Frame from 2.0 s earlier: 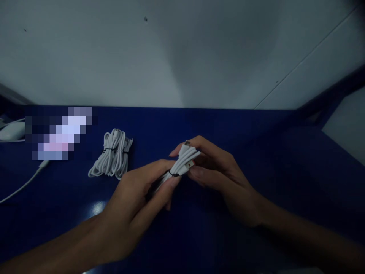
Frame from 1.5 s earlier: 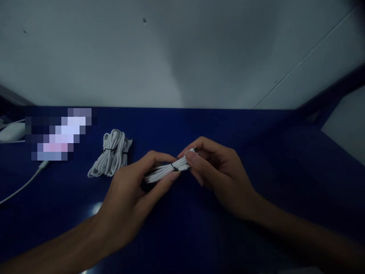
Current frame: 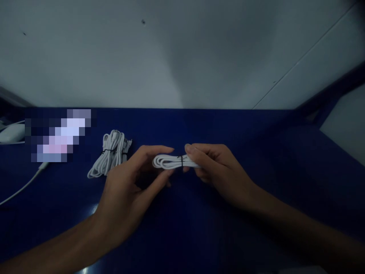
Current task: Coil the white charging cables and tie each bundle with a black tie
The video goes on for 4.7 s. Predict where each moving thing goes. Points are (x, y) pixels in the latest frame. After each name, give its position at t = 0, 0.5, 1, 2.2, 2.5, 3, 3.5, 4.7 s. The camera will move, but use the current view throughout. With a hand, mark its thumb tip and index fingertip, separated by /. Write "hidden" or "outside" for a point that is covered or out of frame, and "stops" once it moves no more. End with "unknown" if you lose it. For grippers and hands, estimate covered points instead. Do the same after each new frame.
coiled white cable with black tie: (179, 161) (185, 166) (182, 160) (179, 164) (179, 166) (179, 172) (180, 176) (183, 176)
left hand: (174, 173)/(174, 154) (179, 181)/(181, 152) (175, 163)/(180, 157) (172, 168)/(174, 163) (173, 172)/(177, 162) (173, 170)/(180, 177) (179, 178)/(182, 188) (178, 175)/(186, 174)
right hand: (183, 147)/(194, 174) (189, 145)/(196, 175) (189, 142)/(188, 166) (185, 147)/(193, 169) (183, 149)/(199, 175) (183, 159)/(196, 183) (185, 163)/(197, 186) (186, 163)/(194, 194)

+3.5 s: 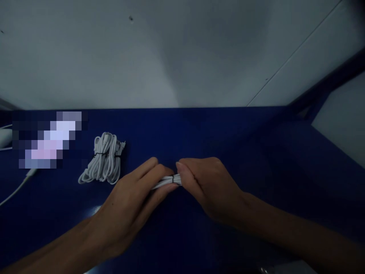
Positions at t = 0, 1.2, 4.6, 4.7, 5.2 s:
coiled white cable with black tie: (172, 180) (175, 179) (175, 168) stops
left hand: (171, 181)/(174, 192) (170, 179)/(178, 177) (162, 176)/(172, 169) (160, 173)/(168, 168) (159, 168)/(170, 165)
right hand: (177, 165)/(189, 189) (179, 165)/(187, 196) (181, 164)/(166, 159) (182, 163)/(167, 157) (178, 168)/(164, 156)

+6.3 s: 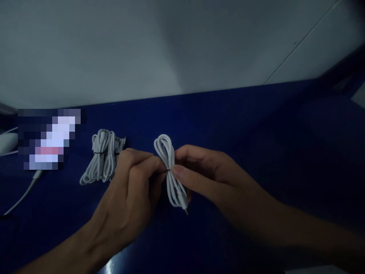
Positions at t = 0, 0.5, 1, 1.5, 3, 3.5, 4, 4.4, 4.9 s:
coiled white cable with black tie: (171, 171) (170, 167) (173, 177) (172, 186) (184, 186) (180, 170) (173, 161) (170, 158) (161, 157)
left hand: (157, 170)/(161, 180) (154, 170)/(162, 176) (153, 175)/(165, 170) (157, 173)/(163, 170) (162, 171)/(168, 182) (169, 177)/(154, 158) (167, 166)/(169, 149) (169, 171)/(169, 145) (160, 158)/(153, 140)
right hand: (167, 174)/(171, 185) (171, 173)/(169, 176) (174, 174)/(162, 175) (175, 174)/(157, 180) (186, 200)/(165, 185) (173, 173)/(165, 169) (172, 171)/(162, 166) (172, 167)/(163, 162) (169, 159)/(169, 157)

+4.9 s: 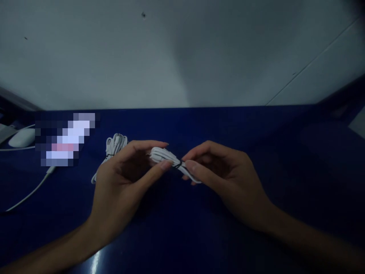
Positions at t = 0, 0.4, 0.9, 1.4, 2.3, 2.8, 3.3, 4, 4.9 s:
coiled white cable with black tie: (176, 164) (176, 179) (206, 158) (218, 157) (216, 160) (215, 159) (214, 158) (215, 158) (212, 147)
coiled white cable with black tie: (116, 146) (116, 146) (116, 146) (116, 146) (116, 146) (113, 146) (111, 145) (162, 171) (176, 170)
left hand: (174, 164)/(170, 147) (179, 167)/(179, 155) (174, 162)/(177, 158) (177, 171)/(182, 166) (119, 133)/(103, 129) unknown
right hand: (183, 166)/(183, 164) (172, 183)/(170, 183) (199, 152)/(196, 149) (208, 145)/(210, 144) (208, 147)/(208, 142) (207, 147)/(207, 142) (206, 146)/(207, 139) (207, 147)/(208, 139) (206, 146)/(212, 131)

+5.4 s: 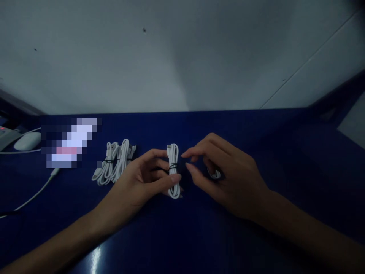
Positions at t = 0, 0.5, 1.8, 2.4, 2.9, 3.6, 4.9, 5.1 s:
coiled white cable with black tie: (174, 170) (175, 176) (174, 176) (163, 169) (177, 171) (187, 190) (177, 174) (167, 161)
left hand: (186, 181)/(176, 159) (187, 192)/(183, 171) (185, 184)/(185, 173) (175, 174)/(178, 177) (174, 180)/(179, 172) (172, 185)/(189, 180) (166, 177)/(181, 167) (171, 173)/(174, 166)
right hand: (192, 163)/(183, 159) (184, 176)/(178, 173) (186, 166)/(185, 172) (186, 176)/(184, 179) (187, 175)/(190, 182) (181, 183)/(188, 195) (179, 183)/(180, 189) (181, 180)/(180, 187)

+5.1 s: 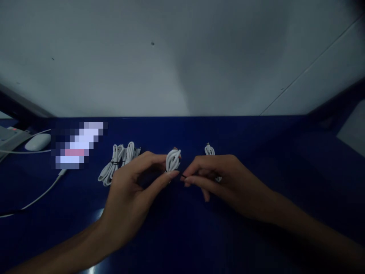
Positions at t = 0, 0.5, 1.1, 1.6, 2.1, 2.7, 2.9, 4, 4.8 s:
left hand: (176, 175)/(179, 168) (179, 175)/(185, 165) (181, 173)/(180, 162) (176, 163)/(177, 157) (180, 167)/(184, 160) (182, 167)/(182, 157) (179, 165)/(177, 156) (182, 174)/(175, 165) (184, 179)/(183, 172)
right hand: (185, 181)/(185, 188) (185, 178)/(183, 184) (189, 170)/(186, 167) (192, 166)/(186, 167) (190, 164)/(190, 170) (194, 156)/(199, 167) (192, 159)/(201, 174) (204, 173)/(190, 182) (192, 164)/(192, 174)

